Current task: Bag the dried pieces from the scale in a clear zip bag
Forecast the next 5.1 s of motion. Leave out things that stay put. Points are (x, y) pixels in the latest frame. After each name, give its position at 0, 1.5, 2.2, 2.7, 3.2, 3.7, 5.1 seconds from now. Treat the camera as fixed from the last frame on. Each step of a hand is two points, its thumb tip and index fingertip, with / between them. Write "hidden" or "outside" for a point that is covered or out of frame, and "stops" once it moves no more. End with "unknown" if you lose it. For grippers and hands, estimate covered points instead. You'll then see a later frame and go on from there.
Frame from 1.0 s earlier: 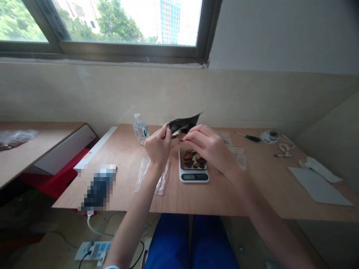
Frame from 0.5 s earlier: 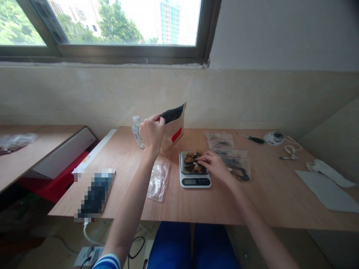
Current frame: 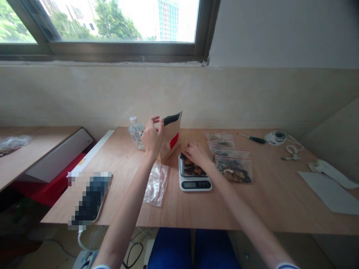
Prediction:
clear zip bag: (156, 185) (156, 179) (180, 176) (181, 181) (170, 172) (172, 172) (176, 171)
left hand: (162, 119)/(159, 118) (164, 187)/(163, 183) (185, 193)/(184, 190) (165, 187)/(163, 188) (155, 172)/(159, 167) (159, 174)/(166, 174) (168, 168)/(172, 170)
right hand: (184, 152)/(184, 152) (226, 196)/(217, 197) (185, 191)/(183, 188) (204, 185)/(198, 186) (198, 168)/(201, 160) (204, 164)/(202, 162) (190, 168)/(189, 161)

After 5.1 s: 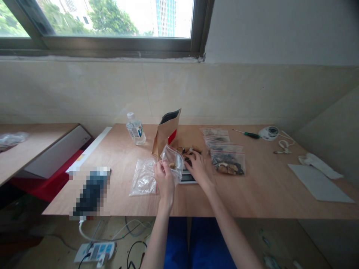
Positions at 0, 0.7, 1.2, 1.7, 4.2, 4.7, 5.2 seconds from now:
bunch of dried brown pieces: (190, 155) (188, 155) (187, 156) (186, 158) (175, 165) stops
left hand: (165, 161)/(169, 164) (167, 163)/(171, 166) (164, 167)/(169, 166) (163, 169)/(169, 171) (166, 167)/(171, 168) unknown
right hand: (186, 162)/(186, 156) (185, 155)/(181, 151) (184, 159)/(185, 154) (188, 160)/(186, 156) (187, 158)/(183, 155) (187, 153)/(185, 144) (197, 152)/(192, 149)

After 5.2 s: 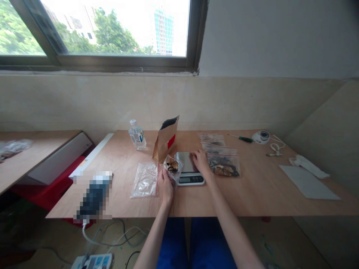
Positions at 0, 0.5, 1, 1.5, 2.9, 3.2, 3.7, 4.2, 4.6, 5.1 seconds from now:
clear zip bag: (172, 168) (172, 169) (175, 173) (185, 180) (190, 183) stops
bunch of dried brown pieces: (172, 166) (172, 167) (174, 172) (185, 181) (190, 185) stops
left hand: (164, 169)/(169, 176) (165, 169)/(169, 175) (171, 178)/(176, 181) (171, 174)/(174, 171) (175, 174)/(175, 173) (174, 174)/(175, 173) (175, 174)/(175, 173) stops
right hand: (195, 156)/(190, 153) (181, 158)/(177, 155) (181, 175)/(180, 164) (199, 172)/(192, 170) (206, 173)/(205, 174) (209, 173)/(205, 171) (208, 175)/(206, 173) (210, 173)/(206, 172) (205, 175)/(203, 172) (207, 175)/(205, 174)

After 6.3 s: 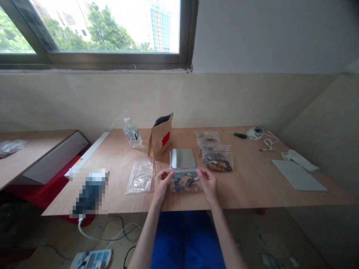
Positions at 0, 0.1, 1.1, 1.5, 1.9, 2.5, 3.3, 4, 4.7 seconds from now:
left hand: (173, 173)/(174, 173) (174, 173)/(174, 173) (176, 174)/(176, 174) (177, 175)/(178, 174) (177, 175)/(177, 174) (179, 177)/(179, 177) (182, 178)/(183, 178) (179, 175)/(181, 176) (175, 174)/(178, 177)
right hand: (198, 171)/(197, 170) (198, 171)/(197, 170) (196, 172)/(195, 171) (193, 175)/(192, 175) (194, 174)/(192, 175) (191, 177)/(190, 178) (187, 177)/(187, 178) (183, 176)/(182, 177) (187, 173)/(186, 176)

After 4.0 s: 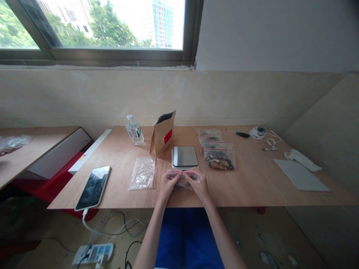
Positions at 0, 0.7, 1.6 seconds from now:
clear zip bag: (183, 180) (184, 181) (222, 169)
bunch of dried brown pieces: (183, 183) (185, 183) (221, 172)
left hand: (181, 173)/(183, 174) (177, 171)/(180, 175) (163, 149)/(160, 146)
right hand: (185, 174)/(184, 175) (190, 171)/(188, 173) (211, 168)/(220, 160)

